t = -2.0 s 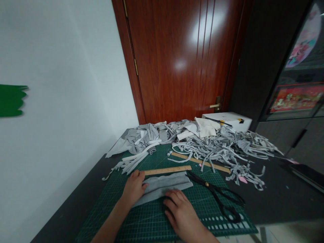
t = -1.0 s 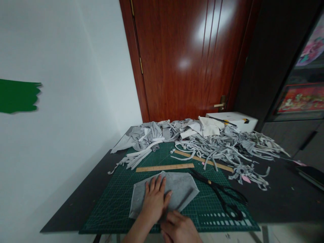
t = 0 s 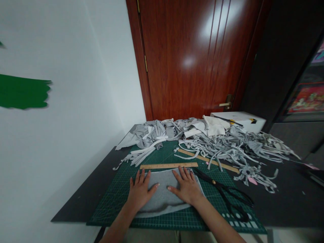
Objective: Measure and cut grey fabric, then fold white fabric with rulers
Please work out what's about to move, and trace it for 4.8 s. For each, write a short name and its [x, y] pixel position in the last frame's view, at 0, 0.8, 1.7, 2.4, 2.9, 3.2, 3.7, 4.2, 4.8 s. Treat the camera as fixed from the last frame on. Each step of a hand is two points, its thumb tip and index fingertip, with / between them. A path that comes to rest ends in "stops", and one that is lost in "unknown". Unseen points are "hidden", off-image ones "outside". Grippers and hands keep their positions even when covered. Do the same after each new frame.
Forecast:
grey fabric piece: [165, 193] [169, 191] [165, 197] [171, 200] [175, 203] [173, 205] [169, 204] [163, 206] [161, 193]
wooden ruler: [169, 165] [168, 165] [170, 144] [155, 181] [160, 185] [161, 186] [159, 185] [154, 184] [159, 174]
left hand: [156, 186]/[149, 172] [171, 206]/[176, 183] [175, 212]/[171, 184] [169, 213]/[166, 195] [172, 194]/[175, 194] [180, 184]/[181, 174] [157, 175]/[162, 167] [161, 179]/[169, 168] [159, 186]/[164, 172]
right hand: [168, 188]/[174, 171] [184, 169]/[179, 163] [182, 159]/[175, 148] [167, 191]/[160, 182] [191, 196]/[182, 188] [193, 198]/[182, 189] [191, 201]/[180, 190] [177, 206]/[168, 195] [180, 190]/[173, 183]

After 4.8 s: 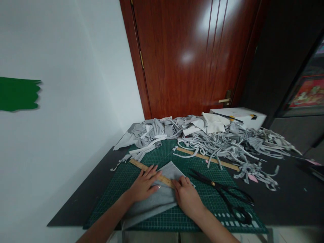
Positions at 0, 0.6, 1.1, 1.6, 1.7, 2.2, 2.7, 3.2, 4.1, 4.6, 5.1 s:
grey fabric piece: [159, 194] [160, 180] [158, 185] [166, 176] [165, 176] [168, 179] stops
wooden ruler: [157, 175] [169, 173] [167, 169] [167, 180] [168, 181] [168, 185] [165, 189] [166, 188] [168, 193] stops
wooden ruler: [208, 159] [208, 159] [208, 159] [208, 159] [208, 159] [208, 159] [208, 159] [208, 159] [203, 158] [201, 152] [203, 136]
large black scissors: [221, 190] [221, 190] [221, 190] [221, 190] [221, 190] [221, 190] [221, 190] [233, 183] hidden hidden [248, 180]
left hand: [157, 187]/[162, 173] [165, 184]/[169, 172] [167, 222]/[173, 200] [169, 211]/[175, 192] [169, 208]/[174, 192] [158, 224]/[162, 204] [167, 199]/[172, 185] [166, 203]/[173, 189] [169, 215]/[176, 195] [168, 218]/[176, 196] [169, 219]/[175, 196]
right hand: [179, 190]/[172, 184] [190, 190]/[183, 186] [170, 173]/[168, 166] [172, 188]/[167, 183] [172, 187]/[168, 183] [172, 190]/[167, 182] [194, 186]/[190, 174] [226, 182]/[222, 178] [213, 160]/[211, 157] [211, 154]/[208, 154] [207, 136]/[208, 138]

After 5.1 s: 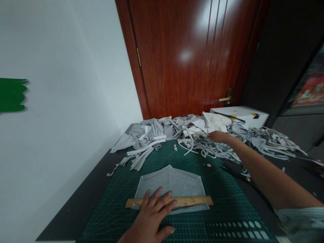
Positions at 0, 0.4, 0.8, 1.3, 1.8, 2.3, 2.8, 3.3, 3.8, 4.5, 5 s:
wooden ruler: [170, 202] [170, 202] [169, 205] [168, 206] [168, 207] [168, 208] [171, 206] stops
wooden ruler: [205, 137] [186, 153] [164, 189] [170, 181] [168, 172] [167, 169] stops
left hand: [170, 230]/[177, 204] [172, 232]/[177, 204] [173, 237]/[177, 205] [174, 239]/[177, 206] [173, 242]/[177, 207] outside/[176, 208] [166, 211]/[172, 195] [164, 186]/[165, 172] stops
right hand: [208, 137]/[209, 138] [195, 158]/[189, 150] [169, 192]/[162, 183] [179, 183]/[169, 179] [174, 174]/[168, 172] [173, 171]/[168, 168] [173, 176]/[169, 169] [174, 177]/[170, 169] [182, 181]/[183, 170] [184, 182]/[184, 170] unknown

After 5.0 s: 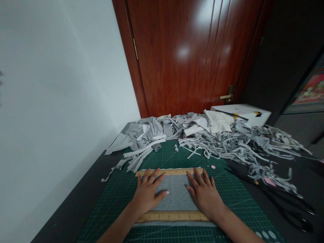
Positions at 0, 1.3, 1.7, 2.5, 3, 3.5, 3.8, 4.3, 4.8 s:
left hand: [165, 192]/[165, 175] [164, 190]/[165, 174] [163, 189]/[165, 174] [165, 193]/[165, 175] [164, 190]/[164, 174] [162, 186]/[162, 172] [162, 187]/[163, 173] [166, 185]/[163, 175] [172, 187]/[169, 171]

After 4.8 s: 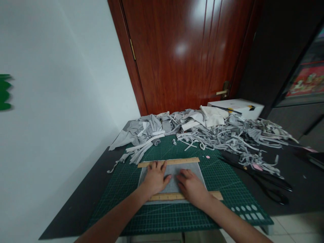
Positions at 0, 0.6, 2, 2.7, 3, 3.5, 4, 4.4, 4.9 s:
wooden ruler: [177, 196] [179, 204] [177, 203] [177, 203] [177, 203] [176, 203] [179, 202] hidden hidden
left hand: [170, 175]/[167, 162] [172, 178]/[168, 163] [172, 176]/[168, 162] [171, 176]/[167, 162] [171, 175]/[167, 162] [171, 175]/[168, 162] [172, 177]/[169, 163] [172, 179]/[169, 163] [173, 181]/[169, 164]
right hand: [180, 182]/[176, 178] [175, 203]/[166, 207] [174, 203]/[166, 203] [174, 205]/[167, 206] [175, 206]/[168, 209] [173, 209]/[166, 203] [207, 157]/[204, 153] [209, 157]/[207, 157] [209, 167]/[196, 162]

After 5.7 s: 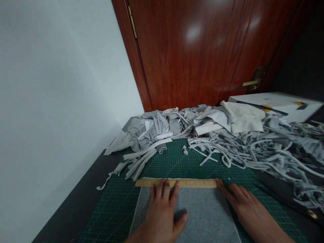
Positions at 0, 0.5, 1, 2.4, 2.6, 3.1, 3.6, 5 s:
small pink tailor's chalk: hidden hidden hidden [145, 179] hidden hidden hidden [160, 178]
left hand: [186, 218]/[180, 185] [189, 221]/[178, 185] [190, 222]/[178, 185] [190, 228]/[177, 186] stops
right hand: [239, 201]/[219, 185] [241, 204]/[219, 188] [243, 202]/[221, 188] [149, 178]/[144, 179] [145, 177]/[141, 179] [146, 176]/[143, 179] [154, 176]/[151, 179] [162, 177]/[159, 179]

